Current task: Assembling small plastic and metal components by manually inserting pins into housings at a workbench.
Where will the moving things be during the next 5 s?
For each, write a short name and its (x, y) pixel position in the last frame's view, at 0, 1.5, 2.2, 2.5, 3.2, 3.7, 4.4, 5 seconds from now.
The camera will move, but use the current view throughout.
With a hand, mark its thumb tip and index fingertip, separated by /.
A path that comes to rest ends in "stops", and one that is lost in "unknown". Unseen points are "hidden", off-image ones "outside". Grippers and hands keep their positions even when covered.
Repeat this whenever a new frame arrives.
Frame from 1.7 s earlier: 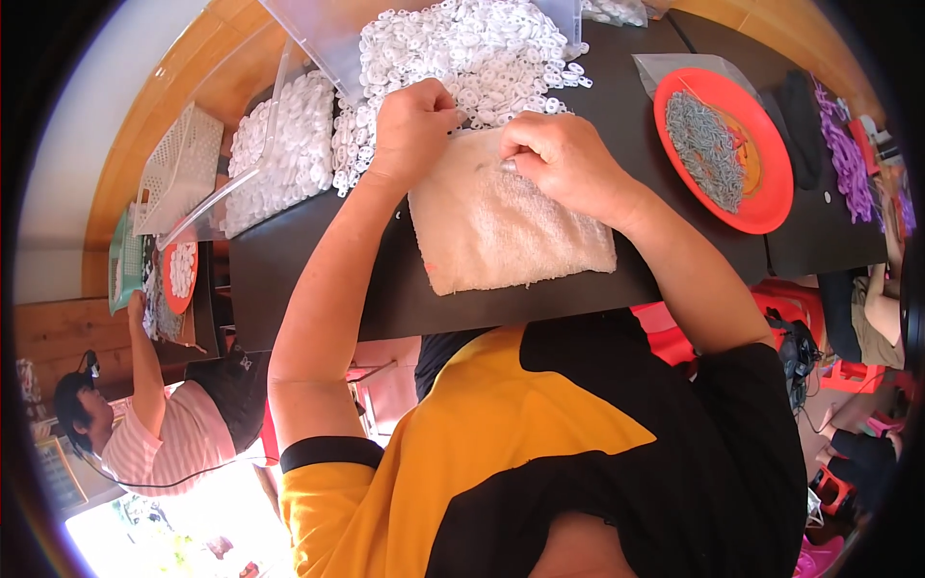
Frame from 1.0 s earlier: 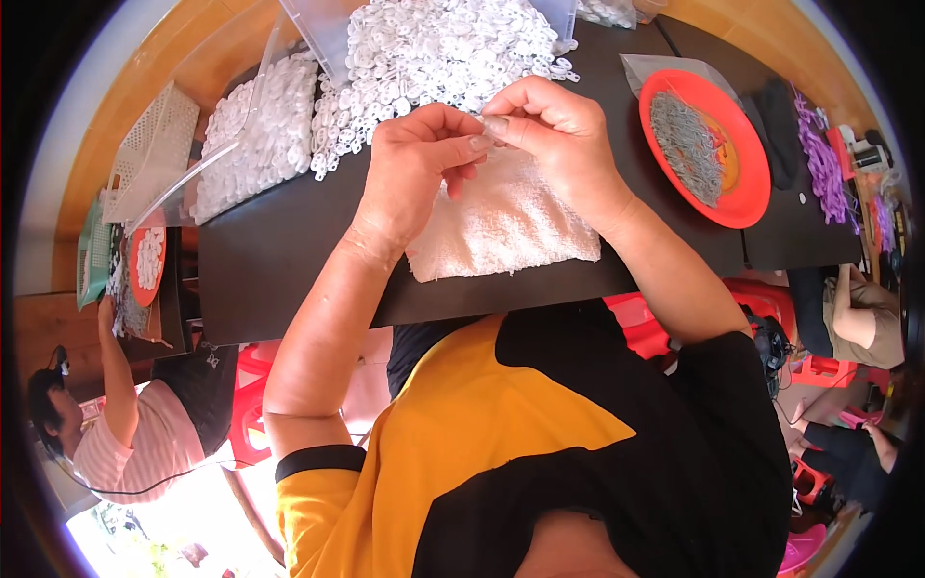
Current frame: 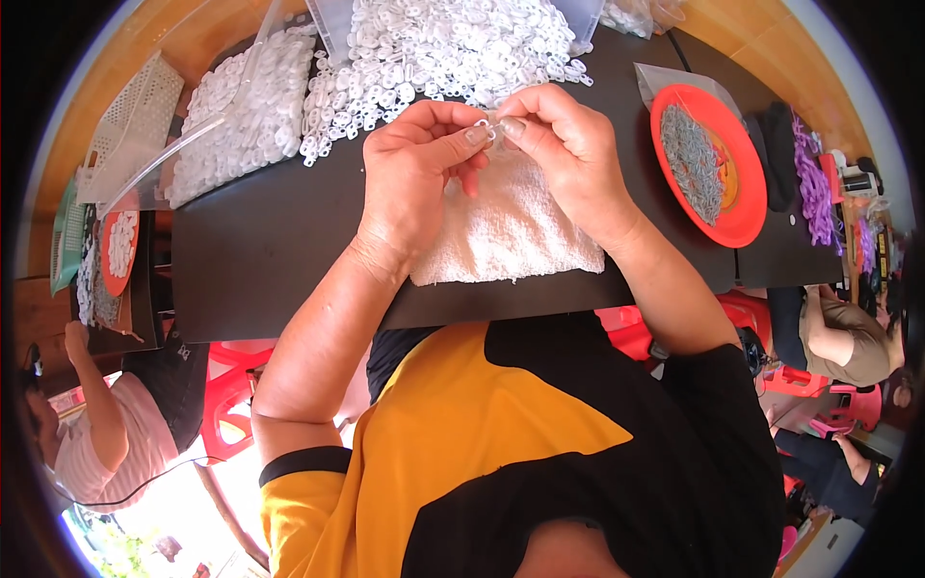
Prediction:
small white plastic housing: hidden hidden (497, 47) (510, 38) (534, 135) (520, 125) (491, 109) (492, 112)
left hand: (482, 126)/(481, 121) (475, 139)/(475, 137) (473, 137)/(475, 140) (462, 128)/(467, 133) (463, 127)/(467, 133) (472, 130)/(472, 130) (466, 126)/(467, 125) (488, 135)/(478, 112)
right hand: (510, 127)/(509, 118) (506, 146)/(495, 140) (501, 51)/(506, 42) (508, 50)/(514, 39) (554, 130)/(538, 125) (526, 132)/(535, 125) (499, 110)/(495, 111) (509, 109)/(493, 105)

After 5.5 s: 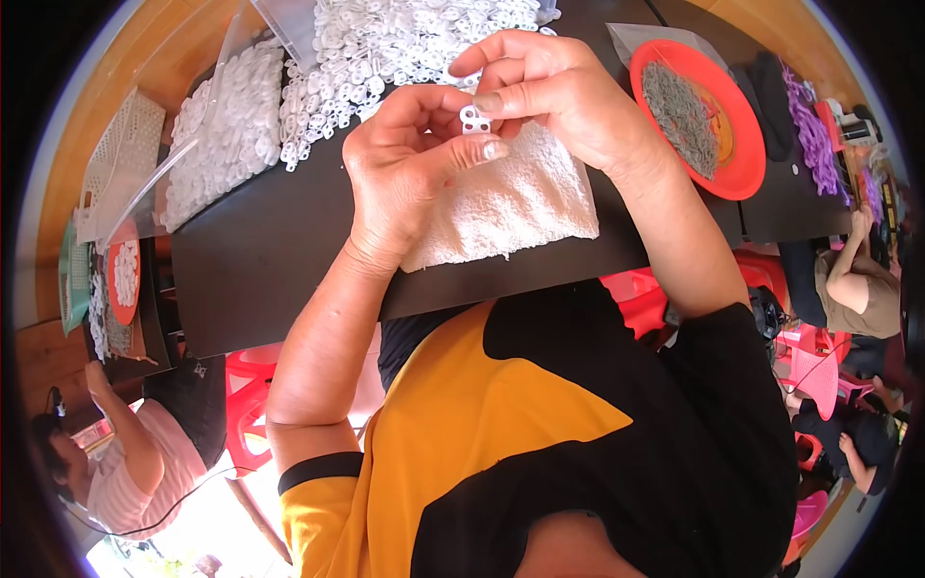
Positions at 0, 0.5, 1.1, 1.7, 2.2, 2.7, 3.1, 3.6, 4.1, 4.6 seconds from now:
small white plastic housing: (476, 126) (473, 134) (461, 146) (444, 115) (452, 122) (454, 110) (461, 119) (455, 139) stops
small white plastic housing: (473, 114) (469, 127) (458, 140) (444, 111) (450, 118) (456, 100) (457, 108) (453, 132) stops
left hand: (495, 142)/(468, 103) (500, 149)/(464, 119) (495, 155)/(455, 135) (459, 127)/(445, 110) (465, 135)/(446, 108) (458, 128)/(436, 98) (479, 134)/(453, 97) (483, 150)/(455, 129) (485, 147)/(457, 129) (479, 145)/(449, 134)
right hand: (483, 94)/(464, 82) (473, 110)/(485, 136) (464, 128)/(471, 155) (471, 92)/(465, 119) (471, 90)/(470, 121) (474, 96)/(467, 114) (473, 98)/(473, 117) (466, 117)/(465, 140) stops

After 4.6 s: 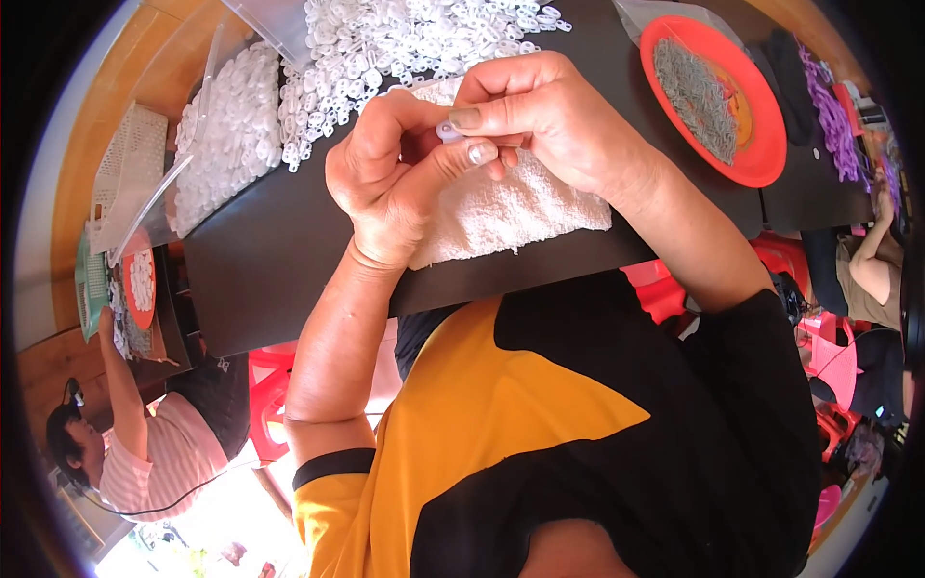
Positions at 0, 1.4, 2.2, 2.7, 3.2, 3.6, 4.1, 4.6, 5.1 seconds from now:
small white plastic housing: (449, 134) (462, 117) (471, 104) (421, 100) hidden hidden hidden hidden hidden
small white plastic housing: (447, 129) (458, 111) (467, 97) (419, 95) hidden hidden hidden hidden hidden
left hand: (480, 139)/(447, 130) (485, 126)/(453, 106) (487, 124)/(452, 95) (421, 105)/(397, 91) (110, 142)/(94, 143) (426, 113)/(419, 105) (454, 125)/(443, 118) (447, 121)/(449, 129) (435, 131)/(438, 137)
right hand: (460, 115)/(459, 135) (475, 98)/(489, 119) (483, 83)/(483, 104) (471, 69)/(471, 87) (475, 111)/(466, 113) (467, 107)/(467, 109) (480, 104)/(486, 97) (485, 108)/(485, 101) (485, 114)/(475, 106)

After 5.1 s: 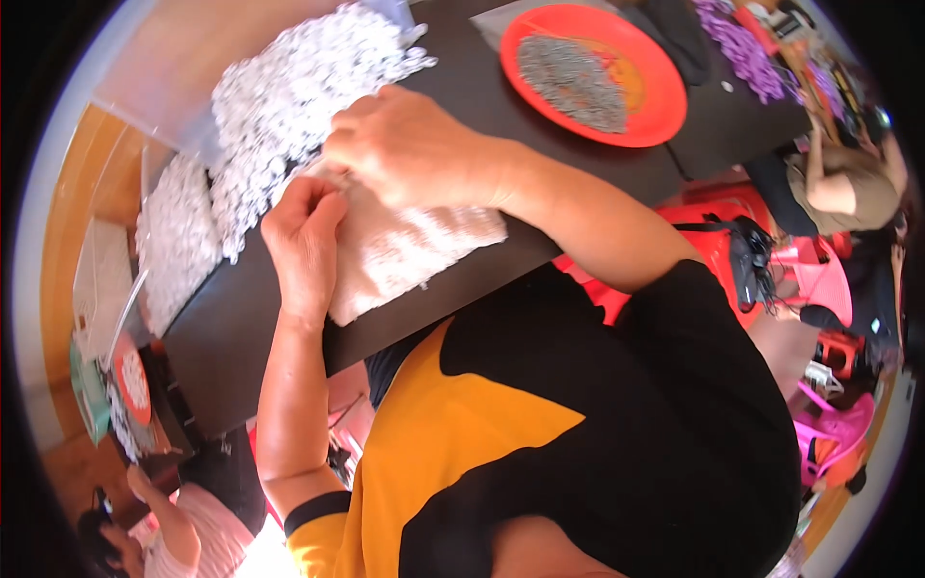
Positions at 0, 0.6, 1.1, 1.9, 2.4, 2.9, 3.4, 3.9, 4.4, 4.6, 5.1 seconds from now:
red plate of metal pins: (593, 75) (592, 71) (600, 71) (463, 83) (434, 86) (439, 87) (462, 69) (557, 60) (573, 63) stops
left hand: (335, 197)/(340, 201) (349, 206)/(351, 197) (363, 202)/(354, 199) (308, 183)/(310, 170) (303, 187)/(304, 166) (309, 188)/(308, 168) (311, 189)/(310, 169) (316, 189)/(312, 174) (316, 193)/(313, 178) (316, 193)/(314, 177) (328, 192)/(325, 176)
right hand: (368, 170)/(356, 168) (655, 63)/(671, 46) (660, 67)/(662, 57) (555, 22)/outside (509, 15)/outside (513, 13)/outside (537, 13)/outside (630, 45)/(629, 34) (600, 43)/(597, 28) (449, 161)/(441, 161) (436, 161)/(430, 166)

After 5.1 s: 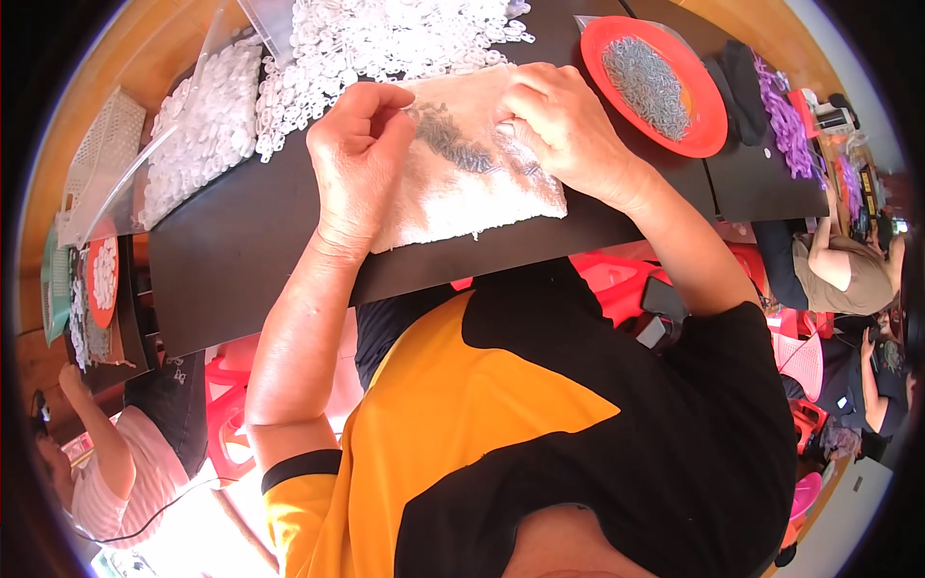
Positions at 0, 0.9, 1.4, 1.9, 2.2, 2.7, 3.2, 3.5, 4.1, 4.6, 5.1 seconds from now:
small white plastic housing: hidden hidden hidden hidden hidden hidden (440, 77) (430, 77) (420, 84) (421, 85) (416, 94)
small metal pin: hidden hidden hidden (436, 74) (436, 72) (436, 68) (436, 64) (435, 67) (431, 77) (430, 80) (424, 92)
left hand: (401, 117)/(403, 100) (420, 122)/(422, 111) (419, 106)/(427, 117) (373, 101)/(378, 104) (366, 77)/(379, 72) (375, 79)/(379, 75) (433, 73)/(433, 77) (423, 83)/(426, 85) (417, 90)/(421, 92) (415, 91)/(419, 92) (416, 96)/(419, 99)
right hand: (515, 126)/(510, 127) (519, 130)/(512, 124) (452, 109)/(448, 103) (447, 81)/(451, 82) (450, 91)/(454, 93) (447, 94)/(453, 94) (444, 68)/(446, 72) (445, 71)/(445, 74) (454, 79)/(449, 74) (456, 81)/(448, 76) (449, 92)/(438, 87)

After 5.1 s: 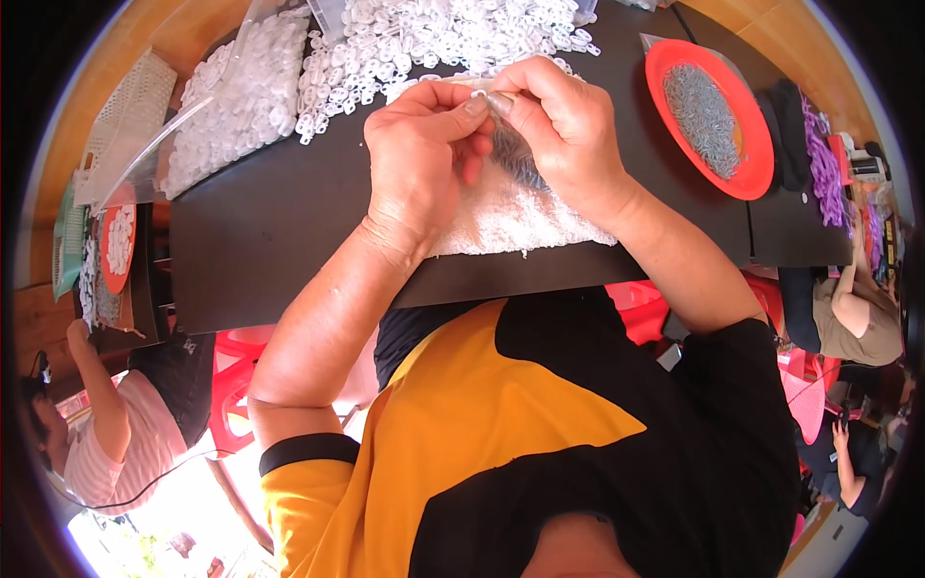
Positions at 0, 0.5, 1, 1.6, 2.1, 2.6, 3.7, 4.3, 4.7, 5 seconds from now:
small white plastic housing: (478, 95) (486, 99) (472, 100) hidden hidden hidden (468, 78) (467, 79) (471, 79) (481, 82)
small white plastic housing: hidden hidden hidden hidden (472, 12) (531, 63) (507, 70) (504, 71) (488, 83) (490, 80)
left hand: (478, 98)/(481, 101) (474, 94)/(478, 96) (466, 94)/(469, 95) (450, 77)/(452, 78) (451, 83)/(457, 74) (457, 82)/(459, 74) (458, 82)/(456, 69) (461, 85)/(456, 67) (465, 85)/(463, 69) (477, 88)/(480, 84)
right hand: (513, 99)/(504, 92) (516, 100)/(508, 97) (491, 107)/(487, 103) (486, 6)/(481, 5) (478, 8)/(472, 6) (535, 65)/(533, 56) (517, 67)/(511, 75) (514, 66)/(503, 73) (504, 89)/(496, 83) (506, 87)/(504, 85)

